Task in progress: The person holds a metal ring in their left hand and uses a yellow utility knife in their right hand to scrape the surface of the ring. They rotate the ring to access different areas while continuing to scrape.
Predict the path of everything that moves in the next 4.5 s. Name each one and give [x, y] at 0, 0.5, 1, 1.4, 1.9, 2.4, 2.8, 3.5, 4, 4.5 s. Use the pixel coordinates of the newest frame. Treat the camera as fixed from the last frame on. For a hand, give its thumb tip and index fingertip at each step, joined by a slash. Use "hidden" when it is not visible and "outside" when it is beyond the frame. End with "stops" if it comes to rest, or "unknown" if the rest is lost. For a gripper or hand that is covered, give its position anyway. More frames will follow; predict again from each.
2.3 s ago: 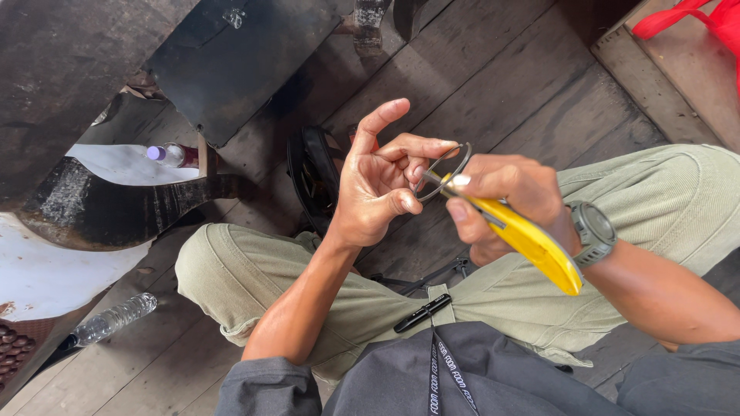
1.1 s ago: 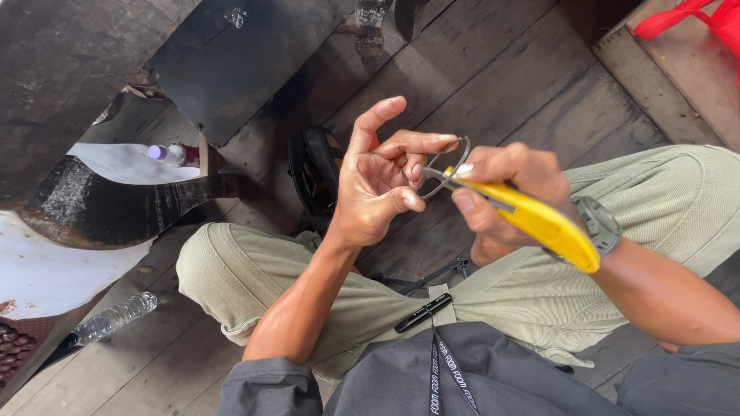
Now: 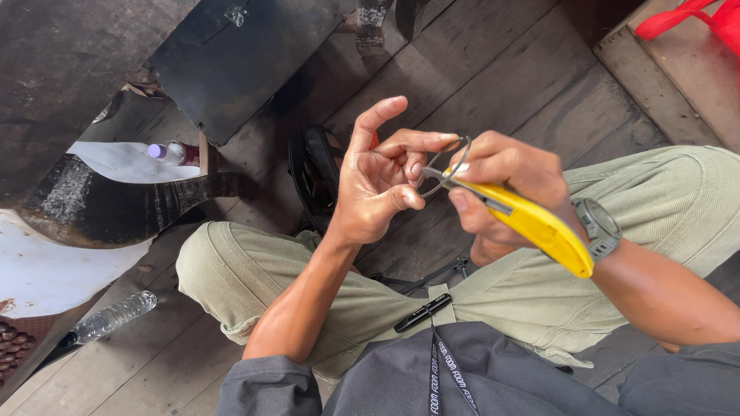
yellow utility knife: [523, 217] [531, 205] [531, 209] [533, 205] [531, 209] [533, 207] [532, 209] [525, 213] [522, 219] [531, 206]
right hand: [455, 194]/[466, 178] [462, 177]/[474, 164] [459, 188]/[469, 173] [460, 179]/[474, 165] [458, 188]/[468, 174] [462, 183]/[473, 171] [457, 190]/[467, 178] [455, 189]/[465, 172] [453, 196]/[462, 181] [462, 182]/[472, 164]

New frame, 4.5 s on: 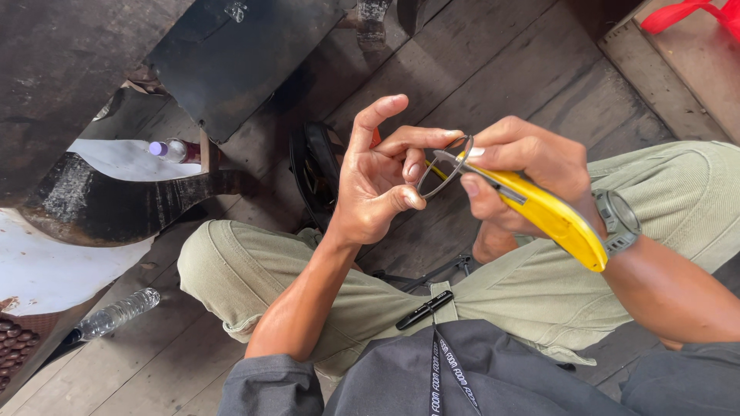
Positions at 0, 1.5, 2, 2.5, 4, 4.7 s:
yellow utility knife: [535, 205] [526, 218] [521, 228] [529, 219] [533, 218] [522, 227]
right hand: [464, 180]/[475, 162] [461, 184]/[468, 170] [454, 195]/[464, 179] [461, 187]/[467, 172] [465, 186]/[474, 169] [453, 193]/[464, 180]

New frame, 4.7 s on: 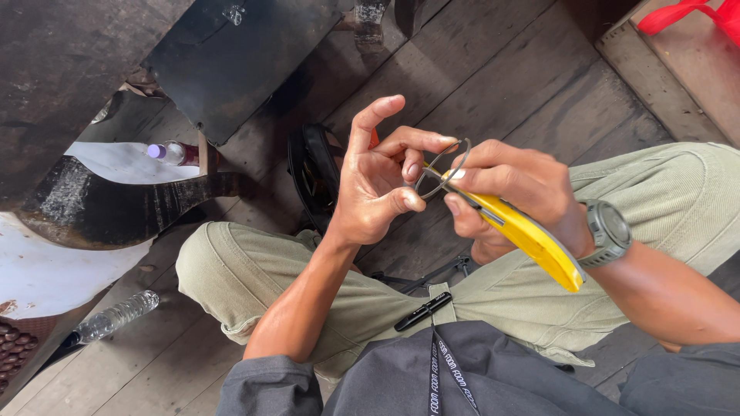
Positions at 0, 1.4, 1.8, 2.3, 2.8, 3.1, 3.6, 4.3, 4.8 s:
yellow utility knife: [518, 230] [522, 221] [515, 227] [520, 221] [509, 232] [509, 232] [507, 228] [502, 231] [498, 233]
right hand: [449, 196]/[460, 183] [460, 189]/[469, 171] [452, 196]/[459, 179] [458, 190]/[466, 172] [447, 204]/[457, 186] stops

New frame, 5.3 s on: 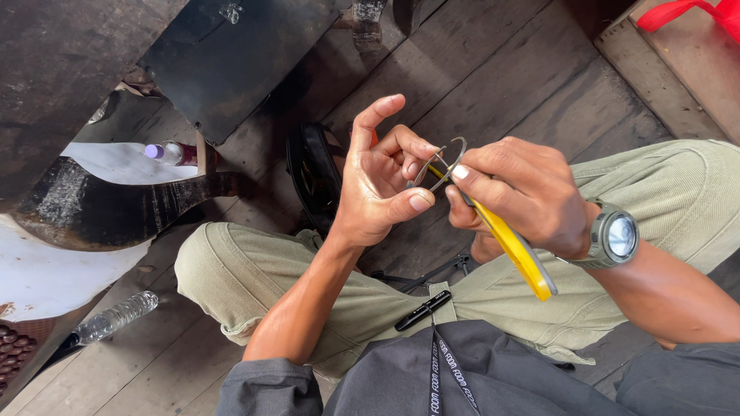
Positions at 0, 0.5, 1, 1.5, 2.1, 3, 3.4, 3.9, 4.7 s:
yellow utility knife: [499, 231] [493, 233] [496, 233] [500, 234] [499, 234] [502, 236] [500, 236] [499, 238] [483, 238]
right hand: [456, 195]/[460, 176] [454, 195]/[456, 183] [458, 196]/[462, 179] [460, 191]/[466, 176] [454, 191]/[459, 178] [451, 198]/[460, 182] [454, 202]/[459, 185] [457, 201]/[461, 184] [443, 203]/[453, 194]

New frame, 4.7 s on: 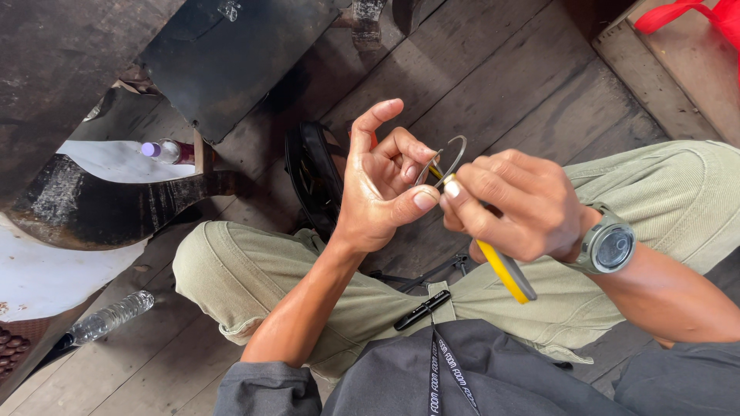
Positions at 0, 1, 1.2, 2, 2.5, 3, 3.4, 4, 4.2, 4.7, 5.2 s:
thin metal ring: [442, 163] [438, 155] [436, 156] [434, 152] [428, 143] [410, 126] [411, 126] [421, 129] [421, 127] [430, 124] [448, 140]
yellow utility knife: [486, 238] [466, 228] [465, 230] [464, 228] [468, 233] [495, 197] [533, 164] [561, 140] [532, 160] [496, 137] [482, 147]
left hand: [432, 195]/[399, 108] [429, 187]/[391, 108] [425, 187]/[391, 108] [421, 178]/[392, 109] [415, 171]/[402, 105] [385, 144]/[420, 113] [391, 145]/[416, 101] [393, 147]/[427, 107] [395, 143]/[427, 104] [426, 159]/[412, 101] [457, 177]/[424, 117]
right hand: [446, 203]/[456, 194] [442, 199]/[448, 201] [435, 201]/[452, 211] [434, 193]/[457, 211] [445, 196]/[446, 203] [493, 238]/[448, 160] [499, 165]/[481, 115] [533, 151]/[508, 80] [510, 153]/[495, 97] [485, 157]/[499, 121] [460, 144]/[453, 100]

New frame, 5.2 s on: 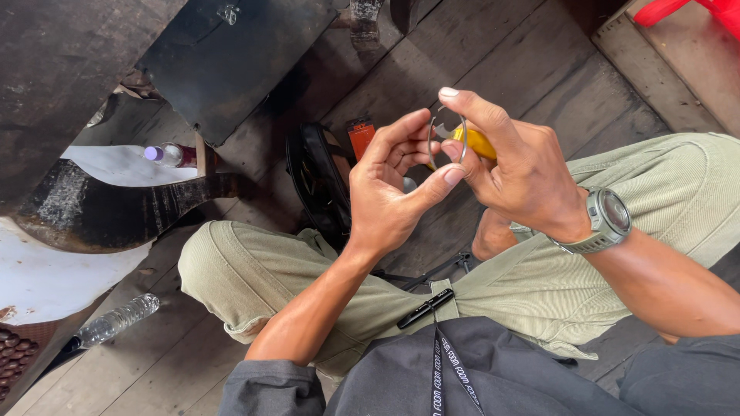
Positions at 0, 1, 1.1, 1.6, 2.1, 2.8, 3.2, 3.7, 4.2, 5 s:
thin metal ring: [447, 138] [449, 145] [449, 145] [450, 145] [451, 146] [454, 149] [452, 147] [455, 150] stops
left hand: [458, 174]/[424, 115] [462, 174]/[432, 131] [463, 176]/[432, 131] [464, 175]/[434, 133] [463, 176]/[435, 132] [464, 179]/[437, 136] [463, 178]/[435, 132] [466, 180]/[439, 136] stops
right hand: [460, 141]/[452, 97] [450, 143]/[446, 105] [449, 142]/[446, 105] [452, 139]/[447, 108] [451, 141]/[447, 107] [453, 144]/[453, 111] [451, 155]/[455, 107] [455, 146]/[456, 112] [454, 148]/[459, 112] [455, 152]/[459, 114]

